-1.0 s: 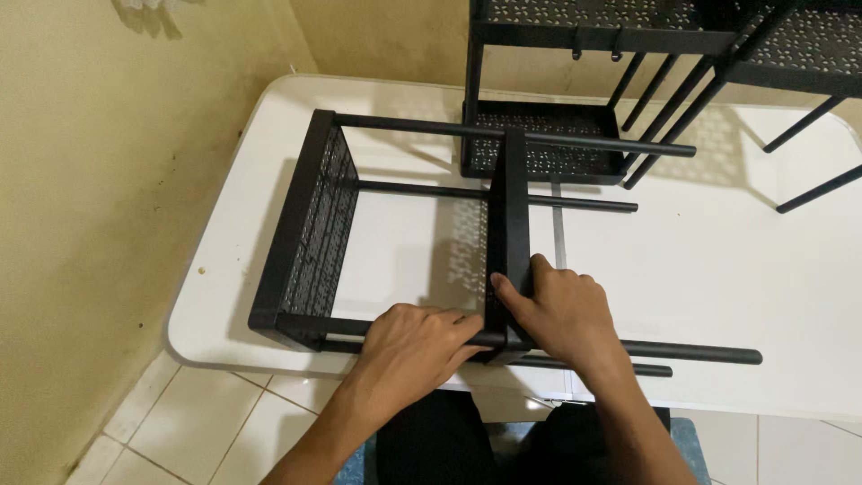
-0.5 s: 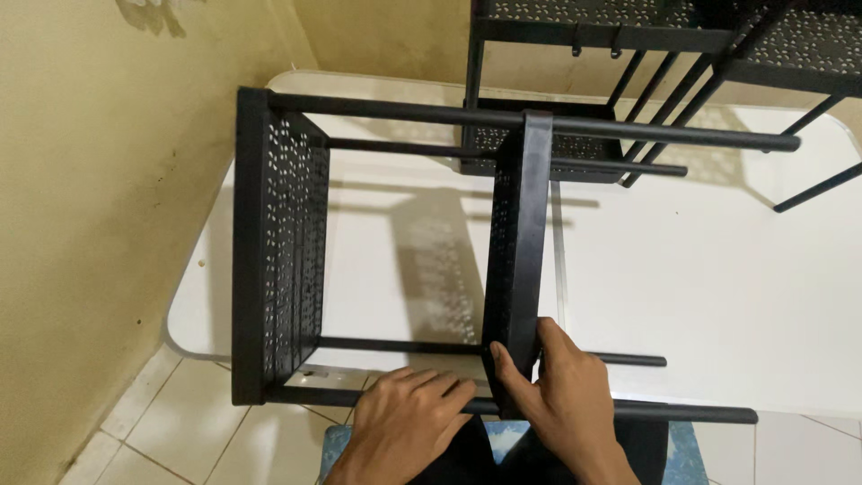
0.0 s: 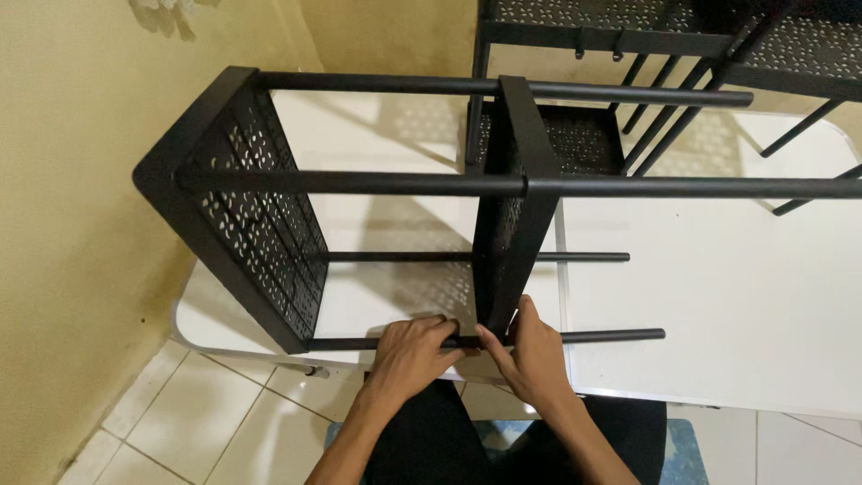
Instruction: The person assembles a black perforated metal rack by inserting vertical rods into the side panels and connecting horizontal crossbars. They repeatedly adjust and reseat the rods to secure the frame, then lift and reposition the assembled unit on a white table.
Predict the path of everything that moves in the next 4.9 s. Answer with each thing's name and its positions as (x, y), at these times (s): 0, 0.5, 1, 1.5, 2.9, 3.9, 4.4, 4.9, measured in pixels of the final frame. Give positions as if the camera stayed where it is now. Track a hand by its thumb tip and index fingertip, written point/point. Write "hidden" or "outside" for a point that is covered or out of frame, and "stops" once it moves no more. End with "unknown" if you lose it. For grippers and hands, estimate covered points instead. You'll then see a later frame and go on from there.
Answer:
left hand: (461, 357)/(449, 335) (463, 331)/(449, 313) (477, 331)/(467, 314) (477, 333)/(471, 315) (469, 230)/(469, 229) (449, 255)/(451, 250) (467, 240)/(474, 198) (489, 248)/(483, 214)
right hand: (477, 327)/(509, 308) (516, 318)/(516, 295) (505, 324)/(502, 310) (501, 326)/(497, 307) (526, 256)/(531, 241) (526, 262)/(515, 235) (635, 321)/(625, 305) (599, 255)/(592, 231)

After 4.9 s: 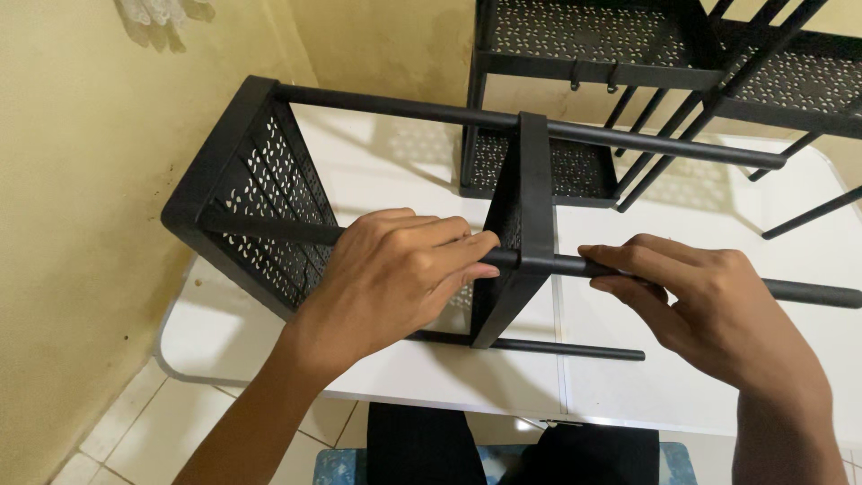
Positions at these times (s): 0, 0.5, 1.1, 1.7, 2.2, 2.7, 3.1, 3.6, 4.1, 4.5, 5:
black two-tier perforated rack: (512, 226) (525, 229) (544, 219) (581, 178) (520, 190) (489, 197) (476, 184) (479, 185) (454, 182) (404, 173) (371, 142)
left hand: (492, 275)/(487, 241) (517, 280)/(511, 249) (541, 229)/(541, 188) (376, 242)/(230, 212) (361, 228)/(371, 213) (353, 236)/(335, 204) (360, 257)/(364, 256) (377, 298)/(375, 293) (354, 295)/(350, 293) (312, 292)/(293, 288) (277, 276)/(272, 260)
right hand: (599, 283)/(591, 259) (571, 227)/(581, 276) (589, 180)/(599, 231) (791, 147)/(729, 178) (707, 187)/(662, 230) (654, 214)/(615, 273) (626, 257)/(570, 271) (575, 280)/(541, 297) (552, 280)/(522, 293) (512, 270)/(486, 286) (483, 247)/(461, 261)

